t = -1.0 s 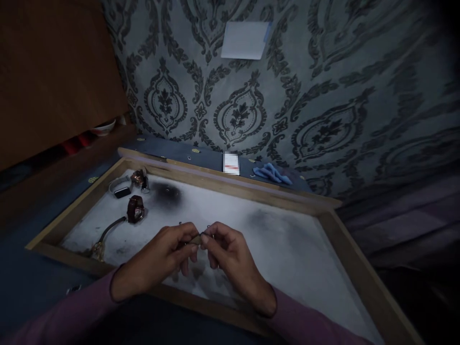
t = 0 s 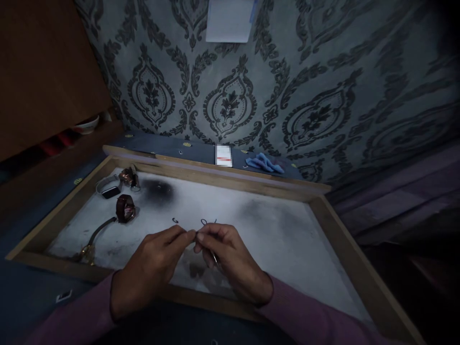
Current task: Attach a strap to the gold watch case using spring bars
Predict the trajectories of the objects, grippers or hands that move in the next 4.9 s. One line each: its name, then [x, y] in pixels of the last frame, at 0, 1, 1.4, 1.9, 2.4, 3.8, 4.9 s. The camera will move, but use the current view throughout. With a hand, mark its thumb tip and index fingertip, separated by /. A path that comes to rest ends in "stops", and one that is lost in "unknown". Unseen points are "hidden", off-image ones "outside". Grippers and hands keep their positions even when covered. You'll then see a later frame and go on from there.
tan leather watch strap: [195, 235] [190, 240] [174, 226] [167, 230] [171, 233] [179, 254] [172, 245]
left hand: [182, 244]/[202, 240] [194, 242]/[190, 248] [178, 231]/[174, 232] [170, 231]/[167, 234] [174, 233]/[171, 235] [207, 231]/[199, 233] [198, 222]/[192, 228]
right hand: [195, 232]/[194, 245] [192, 240]/[195, 251] [201, 225]/[200, 234] [211, 237]/[209, 244] [210, 238]/[211, 246] [203, 232]/[203, 238] [202, 240]/[200, 243]

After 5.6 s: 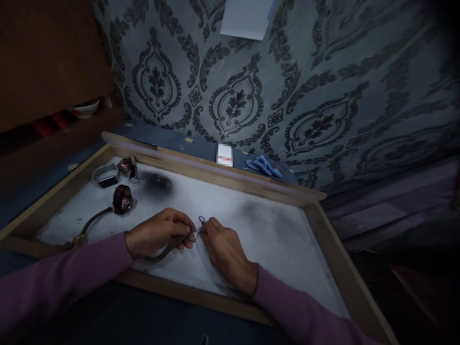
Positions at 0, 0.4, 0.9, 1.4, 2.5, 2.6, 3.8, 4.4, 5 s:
tan leather watch strap: [171, 246] [170, 258] [175, 258] [177, 253] [201, 238] [201, 238] [172, 256] [170, 246] [172, 250]
left hand: [195, 231]/[195, 231] [190, 246]/[196, 234] [192, 253]/[192, 248] [192, 250]/[194, 245] [186, 247]/[206, 246] [189, 246]/[207, 247] [199, 244]/[193, 245] [191, 234]/[186, 237] [195, 233]/[192, 235]
right hand: [206, 233]/[201, 235] [205, 232]/[204, 236] [202, 236]/[199, 241] [199, 239]/[201, 252] [203, 236]/[204, 246] [202, 235]/[204, 248] [196, 237]/[200, 244] [202, 238]/[199, 243] [198, 233]/[197, 239]

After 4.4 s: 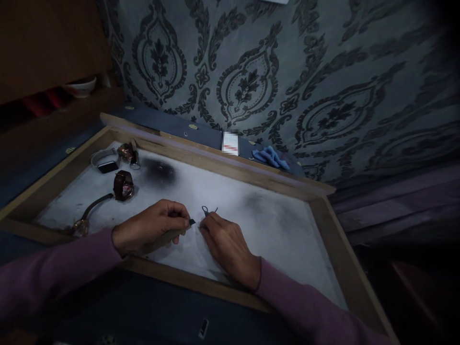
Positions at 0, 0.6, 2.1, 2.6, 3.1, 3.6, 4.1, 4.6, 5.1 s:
tan leather watch strap: [172, 235] [174, 239] [174, 239] [175, 239] [179, 239] [175, 246] [177, 249] [179, 247] [177, 245]
left hand: [195, 223]/[189, 226] [199, 222]/[195, 224] [202, 218]/[196, 224] [203, 218]/[196, 225] [202, 218]/[197, 221] [204, 215]/[196, 226] [199, 225]/[194, 230] stops
right hand: [205, 227]/[201, 232] [202, 222]/[201, 229] [197, 222]/[199, 226] [198, 222]/[199, 228] [199, 219]/[202, 226] [200, 226]/[201, 236] [200, 229]/[197, 235] [196, 225]/[198, 237] [197, 227]/[200, 235]

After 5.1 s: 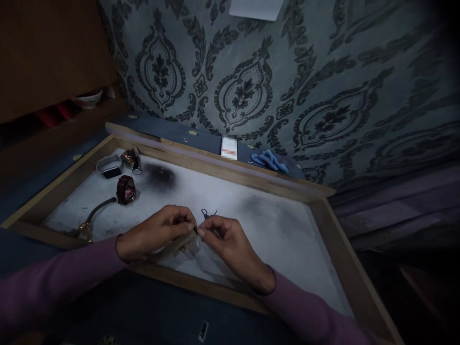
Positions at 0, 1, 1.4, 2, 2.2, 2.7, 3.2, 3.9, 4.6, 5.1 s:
tan leather watch strap: [177, 245] [190, 240] [191, 241] [192, 231] [193, 232] [191, 233] [190, 232] [188, 233] [188, 233] [183, 230]
right hand: [196, 228]/[199, 236] [201, 229]/[201, 239] [198, 230]/[198, 237] [206, 227]/[205, 235] [204, 227]/[204, 237] [200, 229]/[199, 237] [201, 228]/[200, 234] [200, 229]/[194, 234] [201, 230]/[196, 239] [208, 229]/[203, 231]

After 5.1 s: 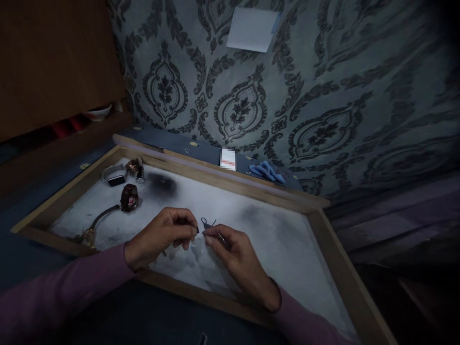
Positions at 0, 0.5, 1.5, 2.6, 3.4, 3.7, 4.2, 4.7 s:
tan leather watch strap: [184, 237] [183, 237] [207, 229] [206, 232] [209, 231] stops
gold watch case: hidden [220, 248] [228, 231] [226, 231] [226, 230] [226, 231] stops
left hand: [198, 232]/[197, 233] [196, 233]/[196, 233] [218, 227]/[217, 227] [217, 230]/[216, 231] [219, 231]/[216, 232] [219, 233]/[216, 235] stops
right hand: [207, 237]/[202, 239] [215, 248]/[218, 237] [222, 234]/[224, 237] [221, 230]/[219, 240] [222, 229]/[221, 238] [221, 230]/[222, 241] [220, 232]/[221, 244] [219, 233]/[222, 244]

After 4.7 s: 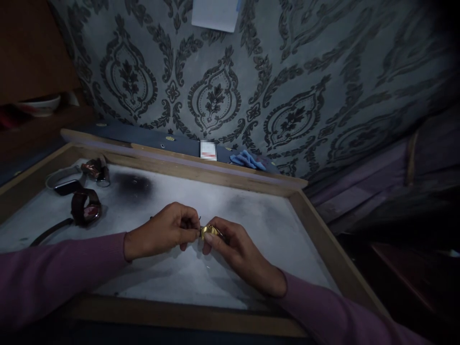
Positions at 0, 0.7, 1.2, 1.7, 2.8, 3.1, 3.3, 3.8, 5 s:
left hand: [203, 236]/[198, 238] [203, 234]/[199, 236] [201, 233]/[199, 235] [198, 228]/[198, 230] [200, 230]/[201, 231] [200, 228]/[200, 228] [201, 228]/[199, 229] [202, 227]/[201, 230] [206, 230]/[202, 232]
right hand: [202, 232]/[206, 245] [201, 231]/[205, 246] [202, 228]/[205, 245] [203, 226]/[203, 236] [201, 236]/[206, 235] [202, 237]/[202, 234] [202, 236]/[202, 233] [206, 235]/[208, 234] [205, 237]/[209, 235]

